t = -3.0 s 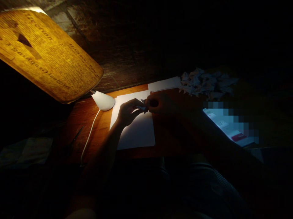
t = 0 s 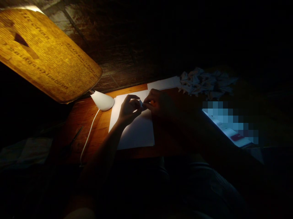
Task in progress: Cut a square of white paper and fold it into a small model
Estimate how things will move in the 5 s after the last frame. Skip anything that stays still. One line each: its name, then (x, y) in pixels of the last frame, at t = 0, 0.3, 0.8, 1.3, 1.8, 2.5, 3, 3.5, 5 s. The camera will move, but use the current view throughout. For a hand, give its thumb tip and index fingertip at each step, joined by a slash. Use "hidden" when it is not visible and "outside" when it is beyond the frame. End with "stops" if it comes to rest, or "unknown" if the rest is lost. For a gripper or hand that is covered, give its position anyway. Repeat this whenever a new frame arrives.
left hand: (145, 109)/(139, 100) (145, 109)/(140, 107) (143, 105)/(137, 101) (144, 105)/(136, 102) (141, 103)/(133, 102) (142, 105)/(135, 102) (144, 106)/(141, 103) (144, 106)/(139, 103) (142, 104)/(140, 103)
right hand: (143, 105)/(145, 106) (143, 106)/(139, 102) (142, 107)/(141, 107) (146, 107)/(146, 107) (141, 102)/(145, 104) (145, 100)/(144, 97) (145, 102)/(144, 103) (143, 100)/(142, 99) (139, 103)/(142, 103)

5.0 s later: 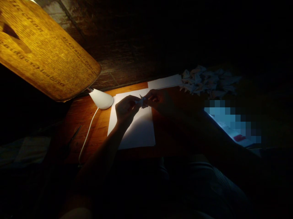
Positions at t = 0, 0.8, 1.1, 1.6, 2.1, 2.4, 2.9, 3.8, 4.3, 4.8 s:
right hand: (139, 102)/(142, 102) (136, 103)/(143, 103) (136, 104)/(143, 103) (137, 97)/(145, 102) (137, 99)/(143, 103) (137, 100)/(143, 103) (137, 100)/(142, 103) (138, 98)/(147, 104) stops

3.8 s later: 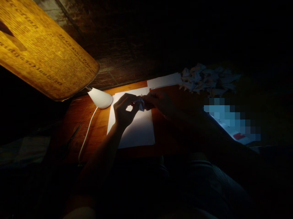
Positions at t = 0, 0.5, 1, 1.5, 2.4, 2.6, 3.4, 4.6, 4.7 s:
small folded white paper model: (141, 103) (142, 103) (141, 102) (141, 103) (142, 103) (143, 103) (141, 102) (140, 97) (140, 98)
left hand: (138, 102)/(141, 99) (138, 103)/(143, 99) (138, 103)/(143, 99) (139, 104)/(144, 99) (141, 100)/(140, 101) (143, 102)/(140, 101) (143, 104)/(139, 104) (138, 98)/(135, 94) (139, 99)/(136, 97)
right hand: (137, 96)/(147, 102) (139, 100)/(147, 104) (139, 101)/(148, 103) (138, 102)/(148, 103) (135, 98)/(145, 103) (138, 101)/(146, 104) (141, 103)/(145, 104) (139, 97)/(145, 99) (140, 97)/(145, 99)

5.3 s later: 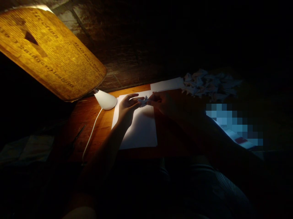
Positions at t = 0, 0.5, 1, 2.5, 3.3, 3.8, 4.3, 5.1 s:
small folded white paper model: (143, 102) (143, 101) (143, 104) (147, 105) (146, 107) (147, 106) (148, 104) (147, 99)
left hand: (143, 103)/(137, 96) (142, 101)/(140, 101) (143, 103)/(139, 103) (145, 103)/(142, 101) (142, 101)/(142, 101) (144, 105)/(141, 105) (144, 103)/(144, 106) (140, 99)/(139, 102)
right hand: (145, 103)/(149, 104) (142, 101)/(149, 103) (142, 108)/(147, 105) (147, 99)/(151, 100) (144, 102)/(149, 103) (140, 108)/(149, 106) (141, 103)/(149, 102) (144, 101)/(147, 101)

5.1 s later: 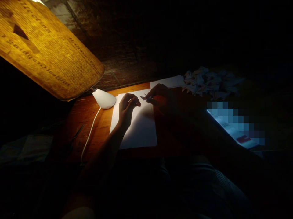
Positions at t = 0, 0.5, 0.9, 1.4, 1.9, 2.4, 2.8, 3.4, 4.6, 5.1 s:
small folded white paper model: (146, 98) (144, 99) (145, 105) (147, 106) (147, 108) (146, 108) (146, 106) (141, 104) (142, 107) (141, 107)
left hand: (139, 98)/(138, 100) (142, 101)/(136, 100) (146, 103)/(140, 100) (147, 104)/(140, 102) (146, 104)/(143, 102) (147, 104)/(144, 99) (148, 104)/(145, 100) (147, 103)/(144, 99) (145, 107)/(141, 101) (146, 105)/(141, 101)
right hand: (144, 99)/(146, 100) (146, 100)/(147, 98) (145, 105)/(143, 100) (145, 103)/(148, 104) (146, 104)/(145, 98) (144, 101)/(149, 101) (144, 98)/(149, 99) (145, 102)/(148, 101) (142, 103)/(146, 104) (144, 108)/(147, 108)

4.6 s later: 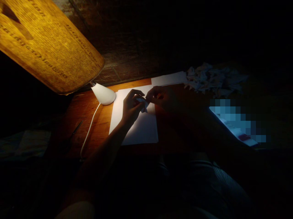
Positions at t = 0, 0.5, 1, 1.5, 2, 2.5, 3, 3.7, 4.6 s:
left hand: (147, 103)/(143, 97) (148, 101)/(142, 97) (148, 100)/(142, 98) (150, 99)/(143, 98) (148, 97)/(149, 100) (154, 101)/(150, 102) (151, 103)/(148, 104) (149, 99)/(148, 101) (148, 99)/(147, 101)
right hand: (144, 99)/(147, 100) (145, 104)/(149, 104) (144, 98)/(149, 98) (143, 97)/(152, 100) (149, 99)/(153, 100) (148, 99)/(153, 100) (150, 96)/(153, 100) (148, 97)/(152, 101) (146, 98)/(150, 101)

